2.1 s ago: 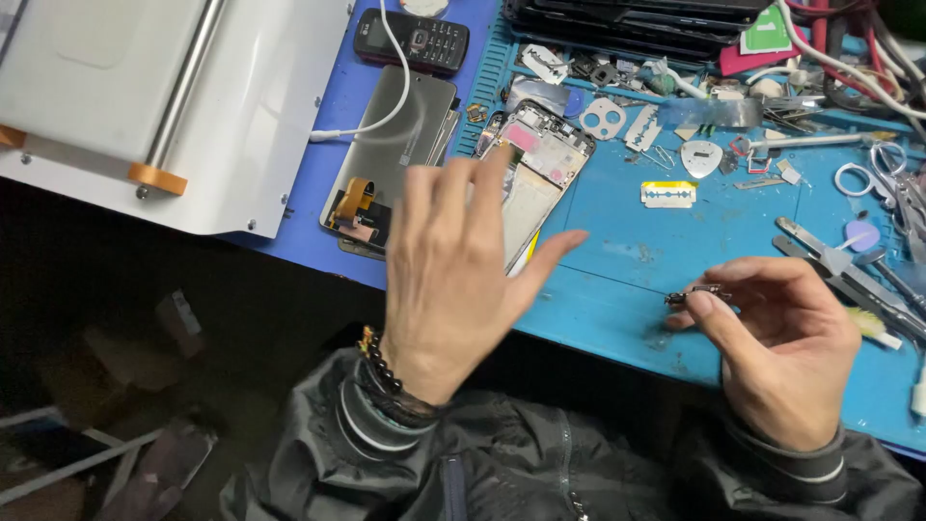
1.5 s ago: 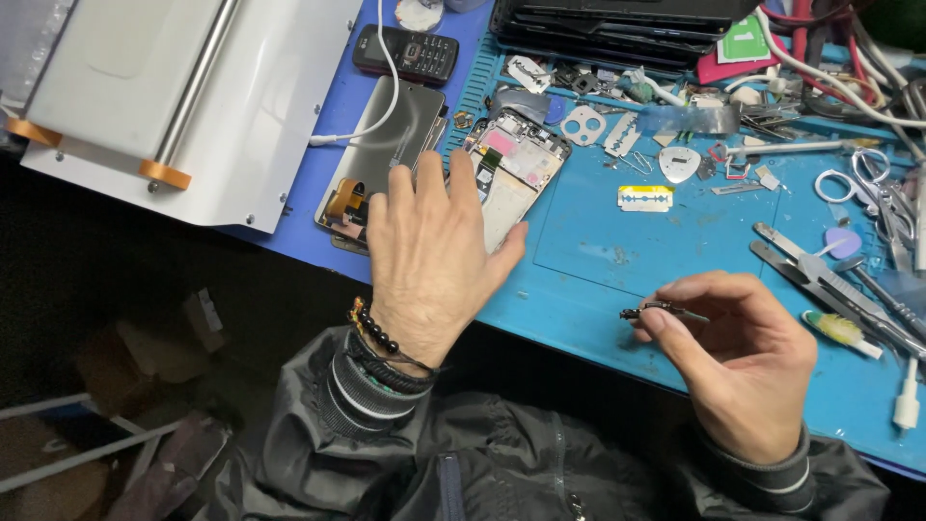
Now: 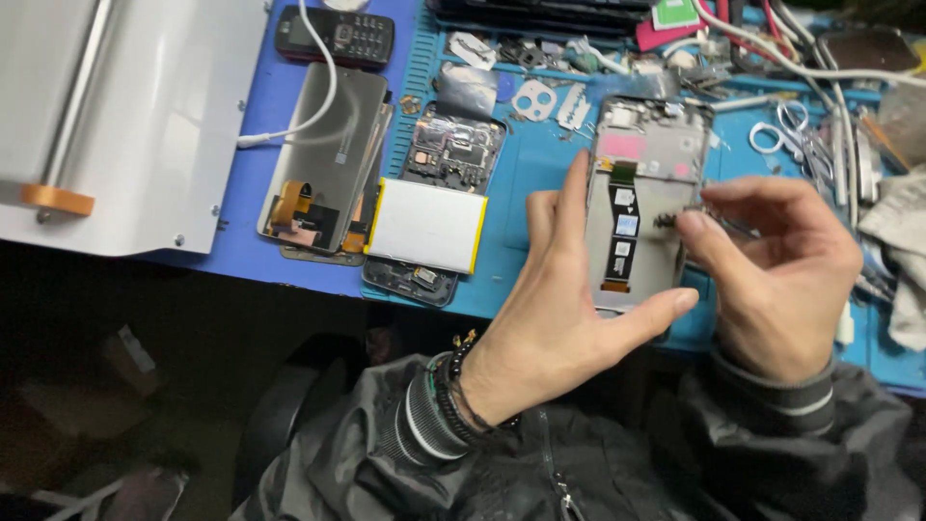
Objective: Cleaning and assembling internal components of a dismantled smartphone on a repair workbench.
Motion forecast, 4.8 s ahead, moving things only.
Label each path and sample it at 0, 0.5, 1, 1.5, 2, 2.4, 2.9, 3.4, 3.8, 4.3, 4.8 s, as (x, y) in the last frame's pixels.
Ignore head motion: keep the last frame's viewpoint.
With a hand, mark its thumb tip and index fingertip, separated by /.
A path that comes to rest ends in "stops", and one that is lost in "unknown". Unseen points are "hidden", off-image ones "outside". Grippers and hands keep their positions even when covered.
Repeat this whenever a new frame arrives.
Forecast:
phone screen frame with flex cable: (644, 203) (705, 306) (683, 312) (673, 303) (683, 309) (657, 299) (678, 289) (657, 281) (655, 278) (645, 281) (645, 281)
small black charging board: (697, 221) (706, 262) (671, 262) (884, 242) (737, 237) (887, 193) (879, 241) (867, 243) (825, 253) (788, 288) (781, 286)
left hand: (684, 313)/(573, 154) (610, 347)/(667, 168) (618, 356)/(663, 192) (609, 350)/(667, 240) (611, 346)/(691, 240) (601, 350)/(658, 233) (688, 364)/(721, 229) (707, 345)/(719, 244) (707, 342)/(722, 242) (709, 372)/(747, 270) (712, 365)/(730, 276)
right hand: (690, 221)/(723, 188) (723, 283)/(715, 236) (670, 278)/(657, 236) (900, 245)/outside (743, 240)/(728, 202) (901, 211)/outside (882, 246)/(925, 231) (868, 247)/(910, 235) (834, 252)/(887, 235) (805, 295)/(835, 254) (788, 294)/(807, 259)

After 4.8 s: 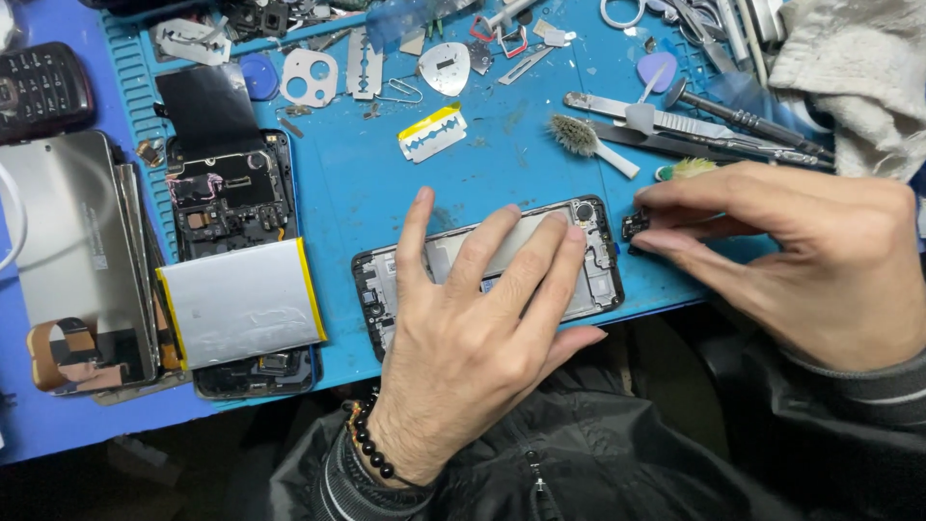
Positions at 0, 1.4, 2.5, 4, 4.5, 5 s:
small black charging board: (637, 226) (600, 246) (604, 255) (599, 249) stops
left hand: (593, 342)/(573, 239) (592, 339)/(574, 232) (596, 341)/(578, 237) (594, 340)/(575, 235) (597, 340)/(584, 241) (595, 334)/(596, 245)
right hand: (648, 231)/(653, 183) (622, 268)/(621, 194) (647, 289)/(623, 266) (650, 271)/(613, 245) (658, 264)/(613, 241) (668, 277)/(620, 254)

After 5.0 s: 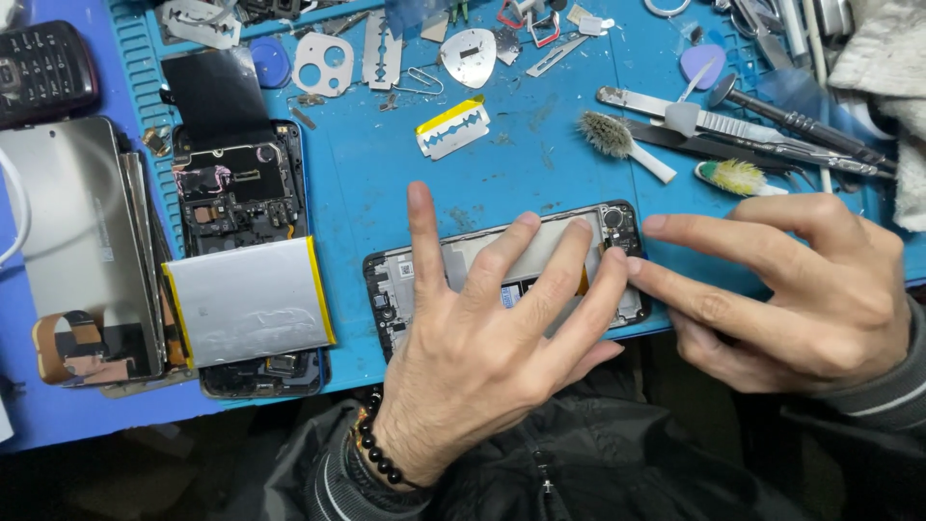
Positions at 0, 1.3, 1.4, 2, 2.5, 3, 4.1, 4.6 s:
left hand: (612, 347)/(621, 257) (589, 308)/(610, 261) (587, 308)/(615, 257) (591, 313)/(621, 259) (590, 318)/(620, 272) (579, 329)/(627, 277) (593, 332)/(625, 281) (593, 332)/(625, 282)
right hand: (694, 291)/(645, 266) (683, 300)/(635, 239) (687, 297)/(634, 237) (676, 305)/(652, 252) (682, 282)/(646, 246) (671, 273)/(649, 238) (674, 280)/(638, 252) (675, 280)/(635, 251)

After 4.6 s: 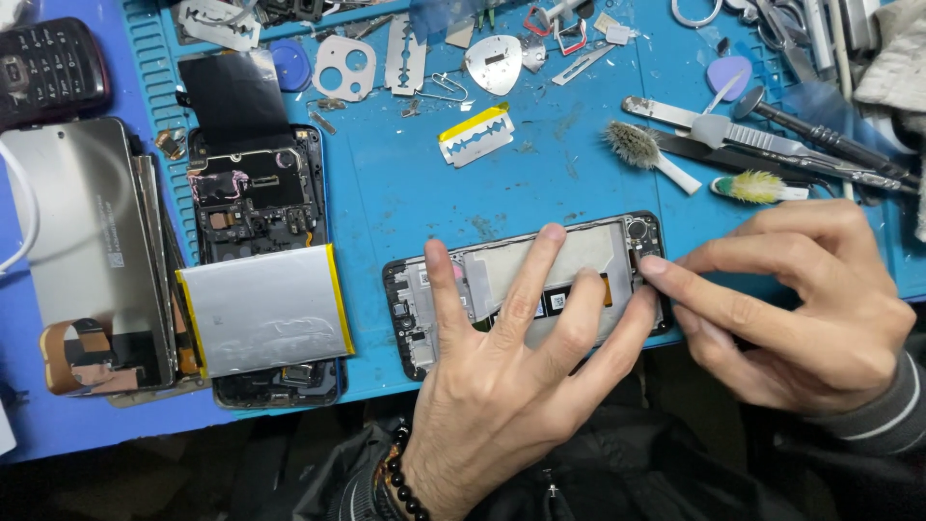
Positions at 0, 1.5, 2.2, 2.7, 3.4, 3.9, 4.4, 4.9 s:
left hand: (611, 345)/(645, 294) (616, 350)/(641, 298) (616, 349)/(642, 298) (612, 349)/(648, 298) (634, 359)/(659, 312) (628, 362)/(650, 309) (624, 355)/(648, 305) (631, 375)/(659, 323)
right hand: (693, 292)/(656, 264) (683, 288)/(653, 263) (677, 277)/(649, 255) (689, 292)/(655, 266) (703, 326)/(669, 275) (710, 313)/(655, 265) (648, 350)/(654, 274) (659, 348)/(667, 264)

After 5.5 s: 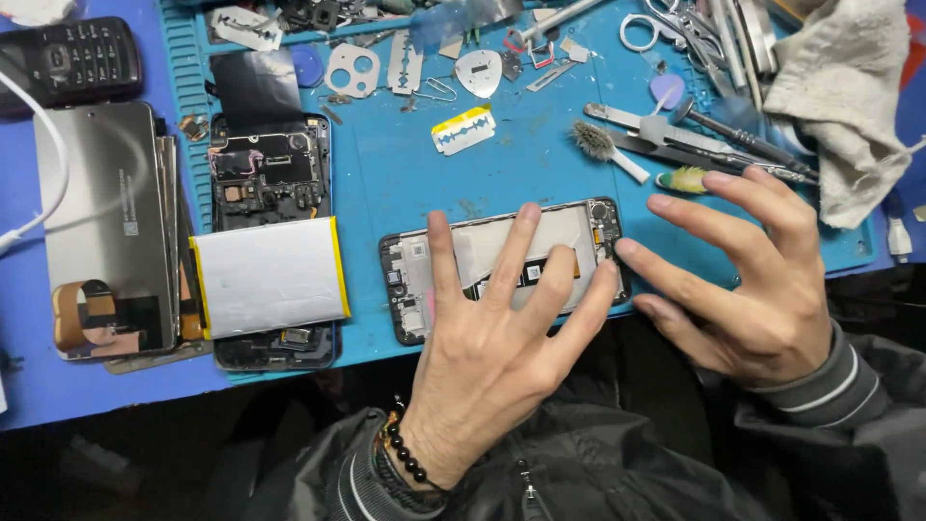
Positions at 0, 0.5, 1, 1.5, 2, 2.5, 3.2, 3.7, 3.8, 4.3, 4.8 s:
phone motherboard with black foil flap: (266, 174) (266, 174) (266, 174) (266, 174) (266, 174) (266, 174) (266, 174) (266, 174) (266, 174) (277, 195) (275, 194)
left hand: (575, 316)/(605, 266) (591, 332)/(618, 285) (584, 330)/(611, 281) (578, 357)/(571, 312) (522, 422)/(547, 417) (418, 358)/(408, 332) (197, 243)/(132, 210) (250, 245)/(214, 178) (242, 246)/(214, 175) (241, 248)/(212, 183) (248, 244)/(209, 183)
right hand: (641, 294)/(628, 248) (683, 308)/(633, 257) (661, 320)/(628, 259) (653, 330)/(630, 255) (605, 235)/(612, 181) (589, 222)/(584, 172) (585, 220)/(583, 183) (585, 232)/(579, 197) (587, 234)/(580, 198) (585, 231)/(581, 197) (578, 233)/(573, 202)

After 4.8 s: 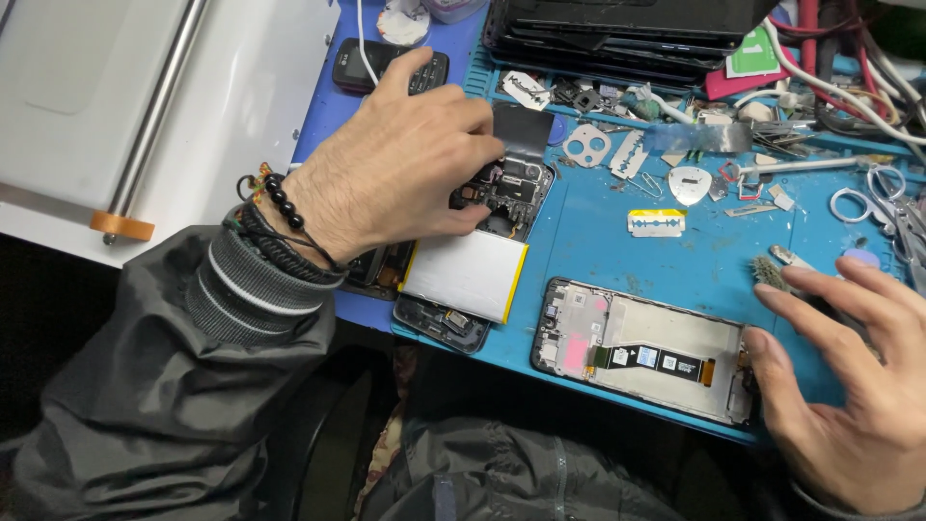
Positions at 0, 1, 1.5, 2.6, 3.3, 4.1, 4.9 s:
phone motherboard with black foil flap: (505, 187) (518, 163) (550, 160) (749, 200) (746, 432) (737, 336) (885, 393)
short toothbrush with yellow-green bristles: (884, 349) (884, 349) hidden hidden hidden outside outside
left hand: (479, 212)/(484, 156) (500, 193)/(499, 130) (530, 187)/(526, 141) (528, 189)/(578, 140) (844, 462)/(813, 352) (719, 279)/(802, 283) (878, 319)/outside
right hand: (759, 334)/(774, 303) (778, 324)/(809, 283) (584, 163)/(593, 107) (830, 204)/(874, 125) (853, 393)/(841, 300) (925, 396)/outside outside

